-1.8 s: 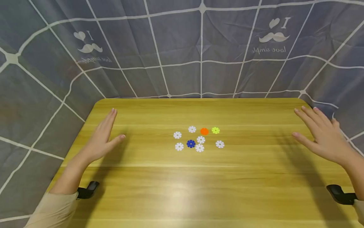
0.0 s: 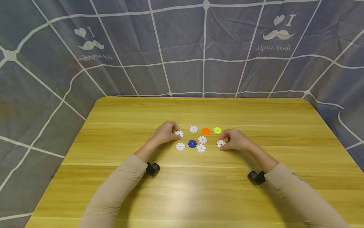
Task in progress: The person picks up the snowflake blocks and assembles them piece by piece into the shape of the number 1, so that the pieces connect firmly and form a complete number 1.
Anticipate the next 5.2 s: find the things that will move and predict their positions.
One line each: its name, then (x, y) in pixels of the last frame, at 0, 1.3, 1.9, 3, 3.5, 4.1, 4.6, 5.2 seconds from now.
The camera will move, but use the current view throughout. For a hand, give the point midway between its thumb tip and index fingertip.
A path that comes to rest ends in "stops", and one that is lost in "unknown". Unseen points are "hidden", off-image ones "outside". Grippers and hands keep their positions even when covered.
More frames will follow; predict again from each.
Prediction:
white snowflake block: (179, 134) (193, 142) (195, 146) (194, 147) (194, 153) (193, 157) (191, 155) (188, 156)
white snowflake block: (221, 144) (204, 140) (202, 144) (199, 144) (198, 146) (197, 148) (194, 147) (189, 147)
left hand: (178, 135) (191, 141) (193, 145) (193, 145) (194, 147) (195, 147) (192, 146) (188, 148)
right hand: (219, 146) (204, 140) (203, 144) (200, 144) (197, 145) (197, 144) (202, 143) (201, 149)

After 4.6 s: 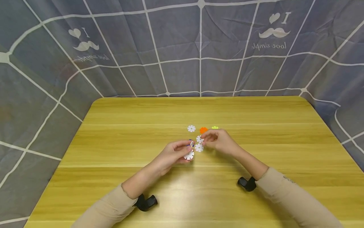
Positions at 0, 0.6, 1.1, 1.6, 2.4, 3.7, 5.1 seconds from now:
white snowflake block: (189, 155) (186, 156) (187, 158) (186, 159) (189, 161) (189, 166) (191, 164)
white snowflake block: (192, 146) (187, 147) (188, 149) (187, 150) (191, 153) (193, 158) (192, 157)
left hand: (190, 146) (186, 148) (187, 150) (187, 151) (190, 153) (192, 158) (192, 156)
right hand: (200, 142) (199, 148) (199, 151) (199, 149) (194, 143) (192, 148) (192, 146)

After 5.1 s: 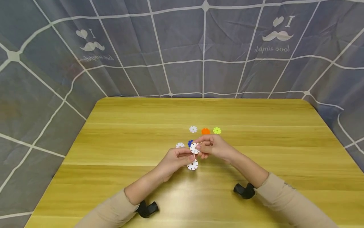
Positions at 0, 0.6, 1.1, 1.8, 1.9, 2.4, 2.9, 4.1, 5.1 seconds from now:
yellow-green snowflake block: (217, 130) (217, 130) (217, 130) (217, 130) (217, 130) (217, 130) (217, 130) (204, 134) (195, 143)
right hand: (193, 147) (193, 148) (193, 148) (207, 136) (210, 135) (216, 129) (215, 130) (203, 132) (193, 140)

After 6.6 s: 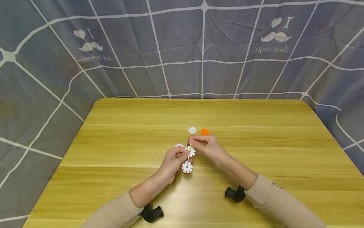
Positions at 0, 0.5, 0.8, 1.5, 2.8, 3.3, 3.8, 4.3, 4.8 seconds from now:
white snowflake block: (187, 167) (188, 166) (189, 165) (190, 169) (190, 173) stops
orange snowflake block: (205, 132) (205, 132) (205, 132) (205, 132) (205, 132) (205, 132) (207, 131) (201, 135) (195, 139)
right hand: (187, 141) (190, 140) (190, 141) (190, 145) (207, 130) (203, 133) (206, 131) (198, 133) (192, 138)

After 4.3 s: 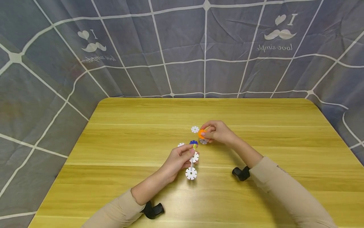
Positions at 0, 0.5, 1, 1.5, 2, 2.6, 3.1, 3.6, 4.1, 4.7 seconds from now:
orange snowflake block: (202, 134) (197, 139) (196, 142) (196, 145) (196, 146) (196, 144) (195, 144) stops
right hand: (200, 133) (194, 137) (194, 140) (193, 144) (194, 145) (193, 143) (194, 142) (194, 144) (196, 141) (202, 137)

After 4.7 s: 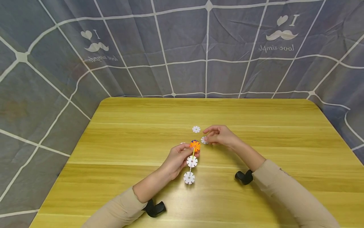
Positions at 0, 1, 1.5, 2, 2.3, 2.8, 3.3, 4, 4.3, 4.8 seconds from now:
white snowflake block: (205, 140) (204, 139) (199, 136) (198, 136) (197, 137) (195, 136) (194, 135) (197, 134) (197, 134) (195, 136)
left hand: (193, 150) (193, 148) (193, 148) (193, 149) (194, 149) (194, 148) (192, 146) (194, 145) (194, 144) (195, 142)
right hand: (203, 137) (201, 139) (197, 134) (196, 136) (194, 135) (192, 134) (191, 133) (195, 131) (195, 133) (192, 136)

